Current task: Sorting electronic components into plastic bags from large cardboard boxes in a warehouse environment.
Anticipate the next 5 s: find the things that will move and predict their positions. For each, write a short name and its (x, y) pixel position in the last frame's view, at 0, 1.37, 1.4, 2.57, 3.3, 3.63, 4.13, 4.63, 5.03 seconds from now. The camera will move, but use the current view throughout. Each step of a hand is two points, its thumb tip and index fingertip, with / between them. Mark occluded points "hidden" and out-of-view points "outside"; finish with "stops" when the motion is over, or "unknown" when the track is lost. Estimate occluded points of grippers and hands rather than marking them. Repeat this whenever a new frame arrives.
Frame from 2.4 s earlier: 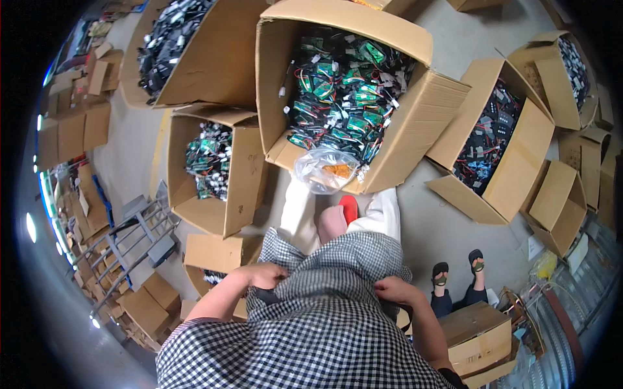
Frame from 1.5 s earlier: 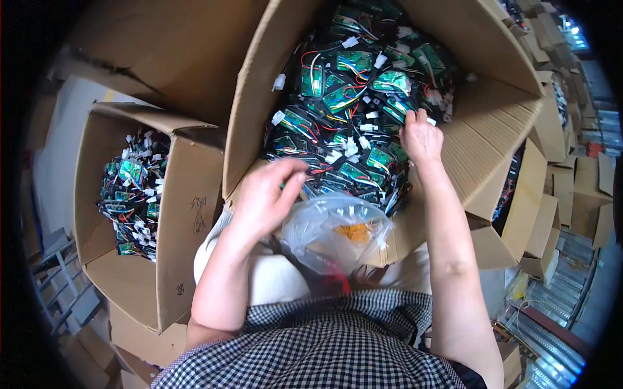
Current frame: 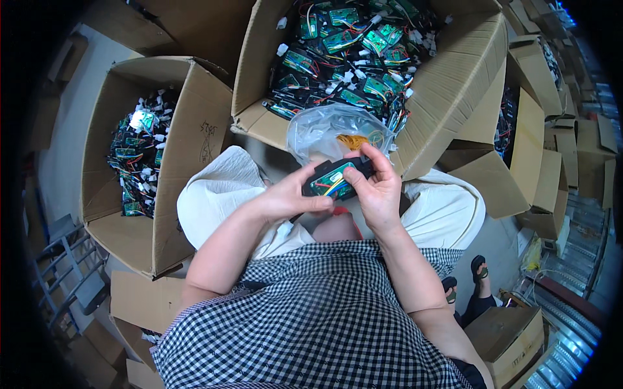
pair of green circuit board modules with wires: (336, 179) (322, 147) (325, 152) (147, 152) hidden hidden hidden hidden hidden
pair of green circuit board modules with wires: hidden hidden hidden (386, 36) (347, 17) (346, 35) (335, 44) (322, 55) (301, 85)
left hand: (332, 197)/(335, 170) (302, 158)/(332, 154) (306, 160)/(334, 156) (152, 178)/(158, 169) (298, 72)/(304, 71) (297, 69)/(304, 69) (307, 65)/(312, 66) (306, 55)/(328, 42) (317, 85)/(323, 70)
right hand: (347, 171)/(359, 142) (399, 225)/(382, 223) (410, 227)/(389, 223) (428, 123)/(422, 116) (352, 27)/(364, 4) (355, 50)/(360, 44) (348, 60)/(352, 52) (368, 61)/(345, 61) (341, 99)/(369, 78)

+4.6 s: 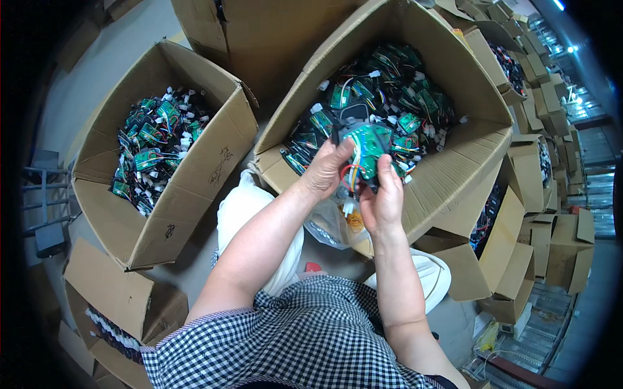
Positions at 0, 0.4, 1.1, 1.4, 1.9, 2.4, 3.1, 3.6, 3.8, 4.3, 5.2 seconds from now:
pair of green circuit board modules with wires: (363, 146) (341, 168) (319, 159) (332, 170) (369, 214) (364, 203) (345, 243) hidden hidden hidden hidden
pair of green circuit board modules with wires: hidden hidden hidden hidden hidden hidden hidden (407, 144) (407, 144) (353, 111) (357, 184)
left hand: (349, 140)/(365, 127) (349, 168)/(355, 153) (318, 166)/(315, 157) (321, 176)/(317, 172) (340, 215)/(348, 197) (340, 206)/(344, 185) (338, 232)/(337, 213) (164, 140)/(184, 117) (241, 119)/(267, 105) (291, 114)/(307, 106) (359, 213)/(372, 178)
right hand: (392, 157)/(373, 149) (361, 184)/(386, 170) (355, 202)/(358, 197) (345, 207)/(348, 205) (368, 212)/(374, 204) (414, 241)/(403, 207) (355, 238)/(353, 206) (392, 171)/(393, 166) (367, 143)/(376, 131) (347, 132)/(353, 125) (360, 185)/(378, 160)

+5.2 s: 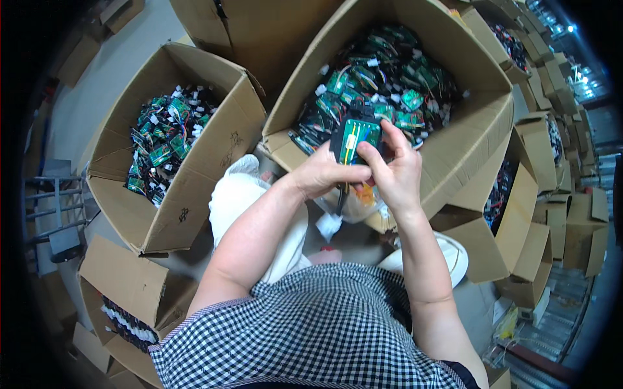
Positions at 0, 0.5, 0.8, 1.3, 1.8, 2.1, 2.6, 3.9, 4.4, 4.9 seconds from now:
pair of green circuit board modules with wires: (357, 140) (357, 150) (335, 126) (373, 161) (362, 131) (365, 175) (360, 176) hidden hidden hidden
pair of green circuit board modules with wires: hidden hidden hidden hidden hidden hidden hidden (390, 88) (372, 135) (336, 126)
black display module with green circuit board: hidden hidden hidden hidden hidden hidden hidden (370, 105) (309, 122) (309, 122)
left hand: (362, 170)/(374, 142) (355, 159)/(351, 148) (338, 133)/(337, 137) (373, 174)/(370, 168) (353, 146)/(358, 152) (364, 189)/(364, 172) (354, 191)/(353, 175) (332, 122)/(338, 124) (355, 125)/(355, 116) (352, 129)/(342, 113)
right hand: (363, 148)/(379, 125) (383, 151)/(390, 133) (375, 194)/(375, 191) (377, 183)/(379, 178) (383, 212)/(377, 208) (415, 193)/(405, 153) (374, 186)/(381, 145) (384, 110)/(389, 104) (357, 179)/(365, 176) (352, 164)/(359, 141)

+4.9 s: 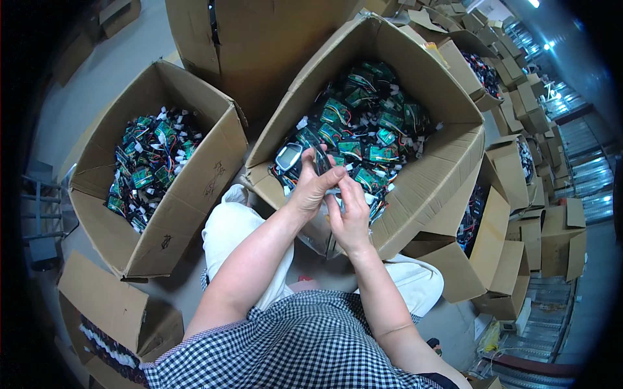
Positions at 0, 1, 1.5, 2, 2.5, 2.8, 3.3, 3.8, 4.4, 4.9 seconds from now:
pair of green circuit board modules with wires: (319, 160) (363, 157) (341, 173) (330, 164) (336, 161) (356, 184) (347, 172) (342, 175) (325, 209) hidden
left hand: (335, 164)/(325, 148) (317, 142)/(327, 152) (344, 184)/(353, 176) (335, 175)/(332, 169) (337, 171)/(330, 165) (353, 192)/(352, 187) (343, 181)/(344, 177) (341, 195)/(339, 182) (321, 216)/(325, 191) (237, 137)/(252, 136)
right hand: (333, 197)/(340, 175) (352, 190)/(356, 170) (359, 194)/(364, 165) (362, 189)/(366, 180) (356, 202)/(358, 196) (363, 199)/(365, 190) (401, 222)/(394, 198) (385, 189)/(374, 176) (340, 213)/(335, 184) (320, 230)/(339, 208)

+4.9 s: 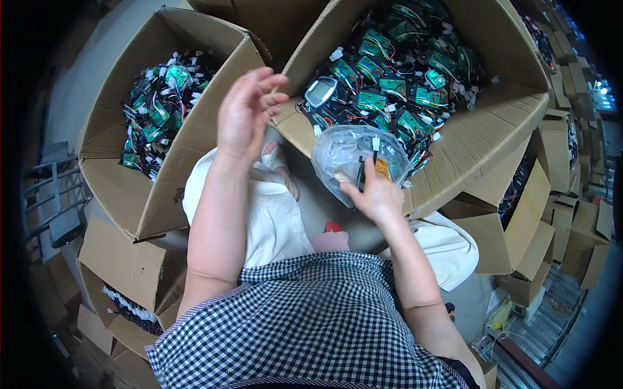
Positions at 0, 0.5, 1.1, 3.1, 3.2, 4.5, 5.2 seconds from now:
black display module with green circuit board: (363, 176) (389, 159) (279, 61) (367, 107) (366, 106) (386, 207) (236, 59)
black display module with green circuit board: (319, 91) (319, 91) (340, 83) hidden hidden hidden hidden
left hand: (247, 75)/(268, 72) (354, 155)/(379, 113) (293, 67)/(289, 66) (366, 121)/(361, 112) (365, 120)/(361, 112) (367, 217)/(379, 200) (233, 94)/(251, 75)
right hand: (352, 183)/(376, 157) (398, 129)/(386, 120) (339, 91)/(343, 84) (396, 172)/(398, 170) (397, 172)/(398, 170) (375, 174)/(379, 155) (442, 130)/(443, 122)

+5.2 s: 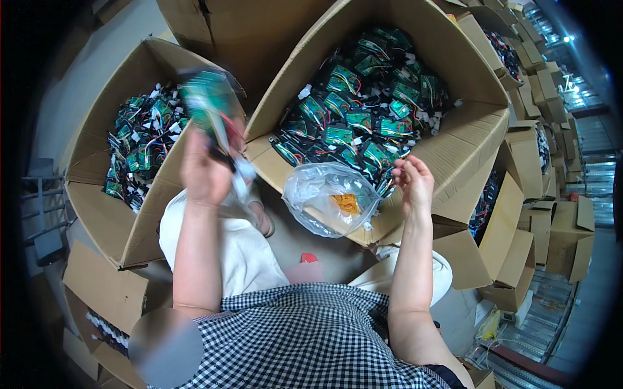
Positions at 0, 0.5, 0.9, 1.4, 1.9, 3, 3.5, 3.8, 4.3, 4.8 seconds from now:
pair of green circuit board modules with wires: hidden (333, 136) (352, 128) (325, 148) (342, 206) (317, 138) (343, 168) (347, 172) (359, 183) (353, 207)
left hand: (209, 137)/(225, 118) (235, 111)/(258, 99) (262, 127)/(274, 116) (292, 128)/(330, 108) (328, 179)/(352, 144) (322, 146)/(318, 141) (344, 175)/(339, 168) (346, 176)/(346, 166) (347, 188)/(352, 179) (351, 223)/(356, 203)
right hand: (404, 159)/(406, 151) (335, 138)/(342, 124) (352, 133)/(356, 129) (326, 178)/(332, 164) (344, 217)/(342, 197) (353, 205)/(353, 203) (365, 203)/(366, 202) (365, 201)/(367, 200) (383, 206)/(385, 198) (377, 220)/(379, 175)

